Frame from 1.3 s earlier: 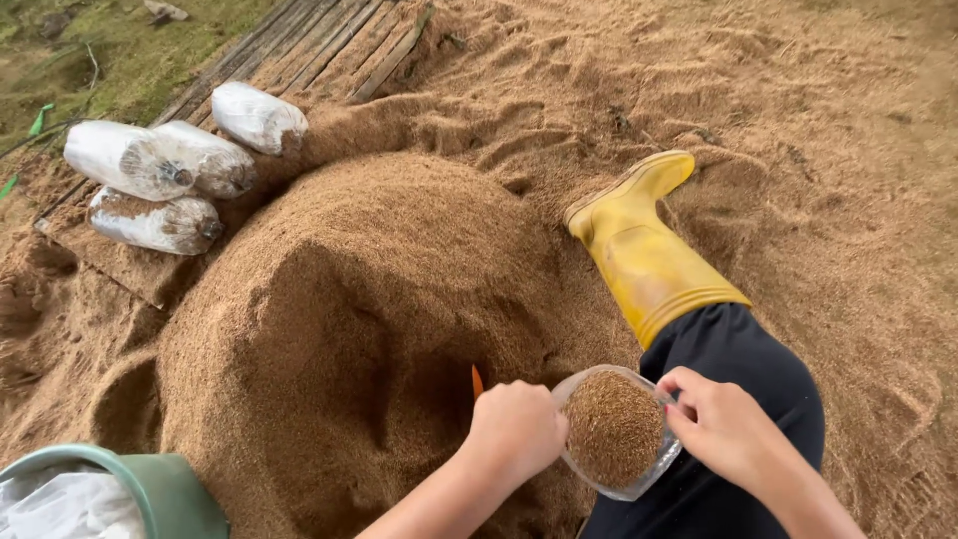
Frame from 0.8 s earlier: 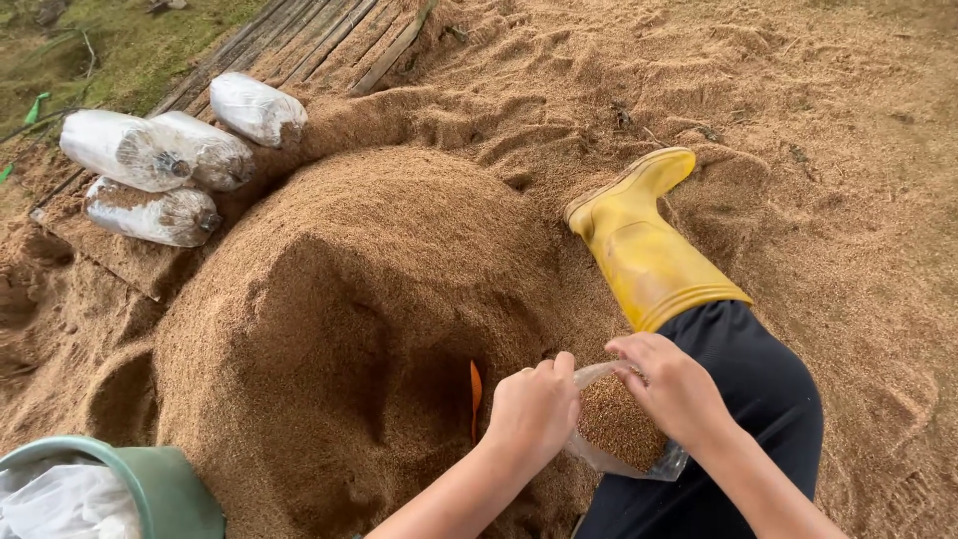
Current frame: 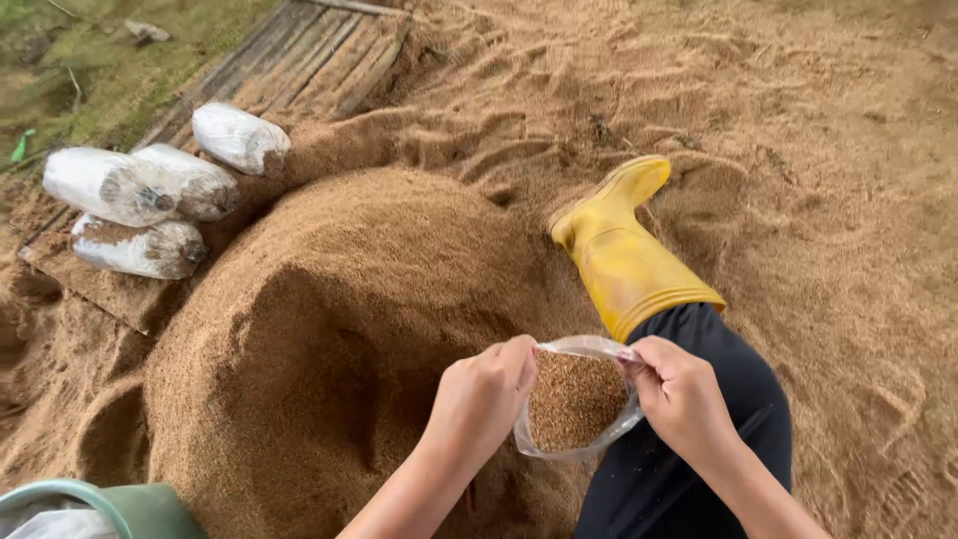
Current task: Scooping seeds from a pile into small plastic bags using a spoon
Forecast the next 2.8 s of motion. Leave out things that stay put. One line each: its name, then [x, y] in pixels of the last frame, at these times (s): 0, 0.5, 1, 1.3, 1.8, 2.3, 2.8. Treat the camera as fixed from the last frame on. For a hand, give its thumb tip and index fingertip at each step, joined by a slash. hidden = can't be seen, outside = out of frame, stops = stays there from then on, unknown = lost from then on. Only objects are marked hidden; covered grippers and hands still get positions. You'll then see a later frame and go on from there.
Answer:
open clear plastic bag of seeds: [576, 398] [689, 380] [747, 420] [734, 405] [750, 400] [770, 447] [799, 472]
left hand: [531, 359]/[527, 367] [618, 373]/[613, 304] [691, 425]/[692, 380] [679, 417]/[653, 370] [701, 411]/[680, 426] [733, 461]/[707, 464] [750, 480]/[727, 490]
right hand: [633, 374]/[621, 373] [782, 334]/[777, 338] [817, 381]/[813, 382] [789, 390]/[786, 380] [792, 452]/[774, 455] [805, 487]/[801, 487] [844, 445]/[839, 437]

